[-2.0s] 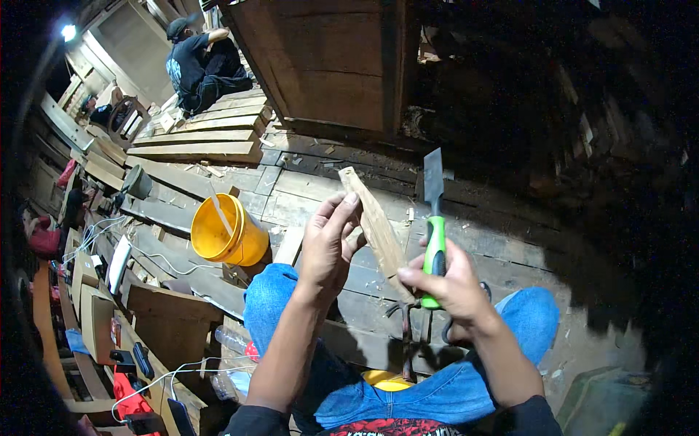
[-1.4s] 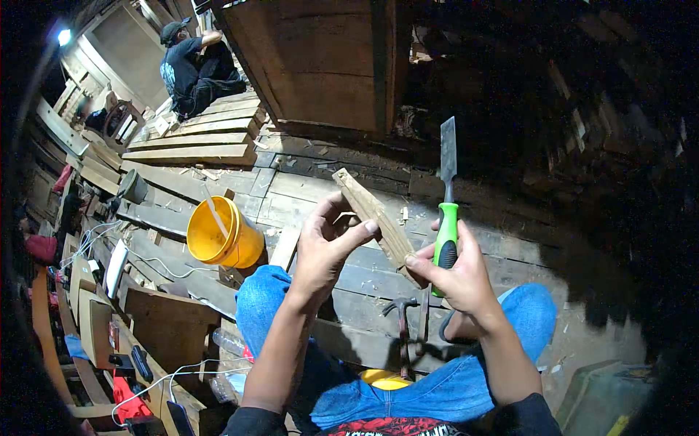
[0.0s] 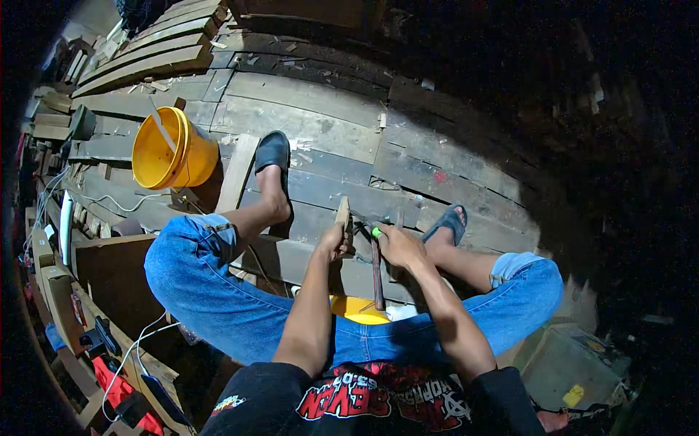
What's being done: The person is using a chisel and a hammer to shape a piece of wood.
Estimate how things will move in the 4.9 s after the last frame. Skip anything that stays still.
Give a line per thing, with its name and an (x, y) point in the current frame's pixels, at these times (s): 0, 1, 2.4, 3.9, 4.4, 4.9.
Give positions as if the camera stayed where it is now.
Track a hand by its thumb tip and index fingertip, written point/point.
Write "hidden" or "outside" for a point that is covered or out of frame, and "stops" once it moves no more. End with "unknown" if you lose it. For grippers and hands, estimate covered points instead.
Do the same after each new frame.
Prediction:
tapered piece of wood: (342, 218) (345, 225) (350, 224) (352, 229) (330, 213) (327, 212)
green-handled chisel: (374, 230) (368, 251) (390, 231) (368, 252) (348, 235) (350, 227)
left hand: (342, 222)/(345, 234) (350, 232)/(355, 246) (346, 224)/(353, 231) (351, 231)/(360, 236) (332, 219)/(341, 226) (331, 217)/(338, 223)
right hand: (384, 236)/(382, 225) (375, 262)/(377, 253) (395, 236)/(399, 227) (374, 263)/(374, 259) (355, 244)/(356, 241) (357, 231)/(358, 227)

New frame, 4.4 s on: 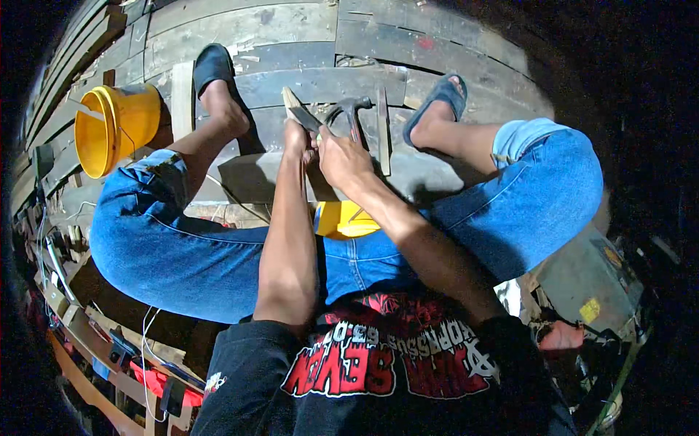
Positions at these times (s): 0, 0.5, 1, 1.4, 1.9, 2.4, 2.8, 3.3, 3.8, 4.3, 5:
tapered piece of wood: (293, 110) (290, 110) (311, 121) stops
green-handled chisel: (317, 131) (318, 120) (361, 108) (348, 138) (345, 144) (338, 138) (344, 128) (341, 143) (343, 131) (339, 140) (332, 138)
left hand: (299, 116)/(310, 122) (296, 115)/(305, 119) (307, 120)/(317, 133) (313, 123)/(315, 129) stops
right hand: (326, 141)/(329, 135) (326, 124)/(329, 118) (363, 112)/(370, 101) (358, 147)/(352, 134) (353, 153)/(353, 150) (350, 155)/(351, 145) (352, 136)/(353, 137) (353, 154)/(353, 148) (348, 142)/(353, 147) (343, 151)/(343, 142) (342, 151)/(344, 143)

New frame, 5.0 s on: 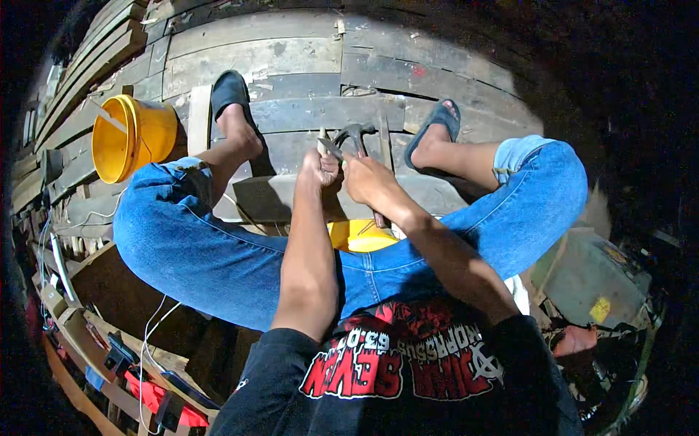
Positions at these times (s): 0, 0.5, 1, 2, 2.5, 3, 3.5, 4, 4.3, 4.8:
tapered piece of wood: (322, 146) (320, 146) (321, 146) (312, 154) (311, 151) (308, 152) (310, 154) (311, 151) (322, 159) (317, 151)
green-handled chisel: (341, 158) (348, 153) (349, 152) (343, 161) (340, 165) (331, 162) (330, 165) (329, 165) (338, 157) (351, 143)
left hand: (322, 148)/(328, 151) (323, 151)/(324, 156) (317, 141)/(324, 145) (322, 158)/(313, 166) (322, 166)/(317, 171) (320, 162)/(314, 170) (323, 167)/(318, 171) (324, 170)/(318, 172) (327, 170)/(322, 169) (322, 153)/(317, 167)
right hand: (350, 169)/(351, 162) (353, 164)/(356, 164) (354, 158)/(365, 161) (348, 166)/(352, 158) (345, 168)/(344, 162) (344, 173)/(342, 165) (340, 176)/(339, 167) (341, 175)/(342, 169) (341, 163)/(343, 162) (353, 148)/(365, 150)

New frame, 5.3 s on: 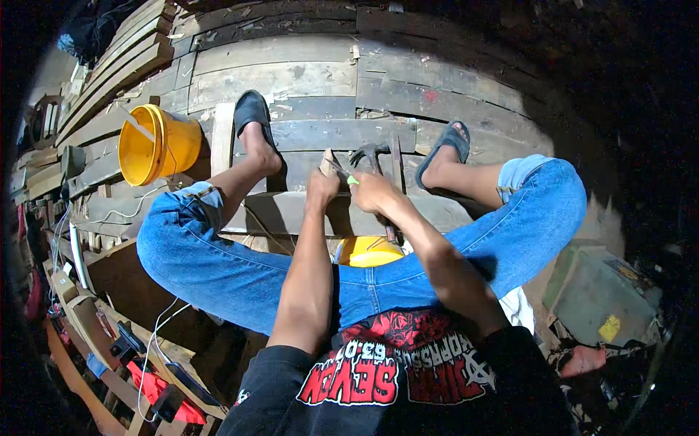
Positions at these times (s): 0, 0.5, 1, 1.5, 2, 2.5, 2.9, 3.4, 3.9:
green-handled chisel: (351, 180) (351, 183) (347, 169) (361, 160) (346, 178) (332, 176) (339, 173) (338, 174) (357, 165)
left hand: (337, 171)/(322, 171) (342, 178)/(324, 175) (341, 175)/(326, 174) (343, 164)/(329, 172) (324, 166)/(326, 178) (316, 170)/(317, 185) (337, 170)/(333, 185) (342, 170)/(340, 184) (334, 167)/(330, 178)
right hand: (355, 185)/(357, 179) (356, 192)/(359, 183) (352, 176)/(354, 168) (364, 165)/(369, 159) (356, 186)/(354, 177) (340, 188)/(338, 177) (339, 194)/(341, 182) (335, 192)/(342, 181) (363, 170)/(365, 169)

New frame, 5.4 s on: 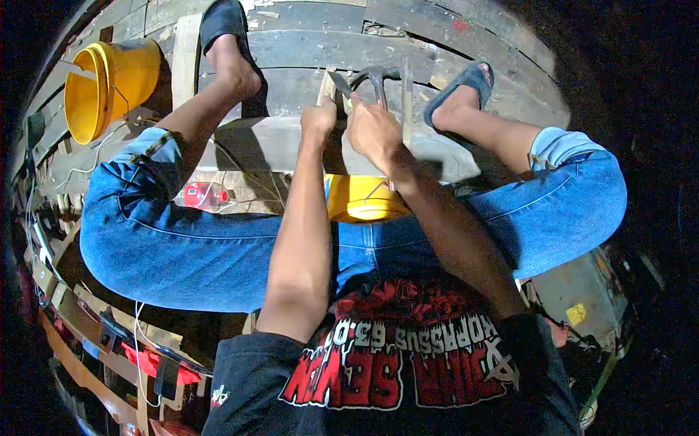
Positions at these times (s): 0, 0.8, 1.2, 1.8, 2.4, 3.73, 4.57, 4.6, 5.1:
tapered piece of wood: (327, 92) (325, 92) (312, 77) (357, 16) hidden hidden hidden hidden hidden
green-handled chisel: (351, 99) (353, 100) (357, 86) outside hidden hidden hidden hidden hidden
left hand: (328, 96)/(322, 114) (328, 98)/(319, 114) (317, 93)/(314, 99) (350, 27)/outside unknown
right hand: (356, 112)/(358, 103) (351, 93)/(348, 101) (357, 92)/(365, 88) (596, 16)/(552, 14) unknown

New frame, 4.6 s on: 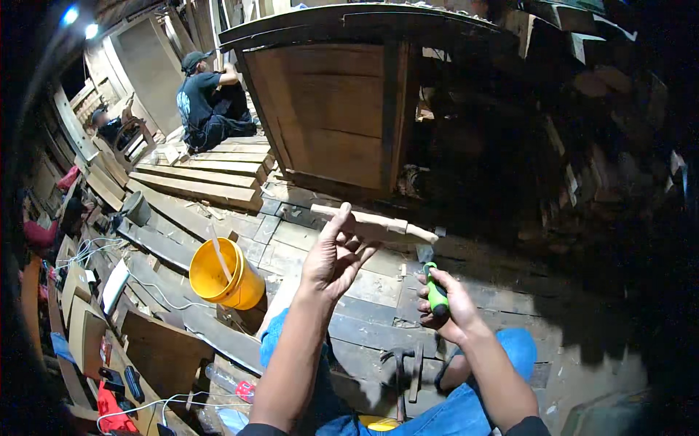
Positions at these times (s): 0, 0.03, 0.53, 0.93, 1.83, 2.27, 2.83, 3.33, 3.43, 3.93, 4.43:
tapered piece of wood: (375, 226) (374, 227) (366, 219) (358, 217) (376, 245) (368, 280) (371, 267) (395, 245) (397, 247) (397, 305) (365, 350)
green-handled chisel: (431, 272) (431, 271) (432, 272) (430, 272) (427, 274) (411, 276) (411, 281) (454, 265) (457, 263) (446, 279) (402, 340)
left hand: (345, 209)/(350, 216) (344, 209)/(350, 216) (311, 211)/(343, 205) (318, 209)/(330, 202) (319, 221)/(321, 227) (321, 208)/(332, 231) (337, 208)/(357, 207) (343, 212)/(353, 201) (351, 222)/(359, 213) (370, 322)/(382, 325) (360, 349)/(366, 354)
right hand: (435, 270)/(426, 280) (435, 270)/(426, 280) (434, 267)/(422, 278) (433, 268)/(421, 279) (432, 268)/(421, 281) (403, 291)/(403, 295) (394, 298)/(394, 299) (444, 263)/(441, 271) (444, 263)/(442, 271) (432, 273)/(430, 287) (405, 346)/(412, 340)

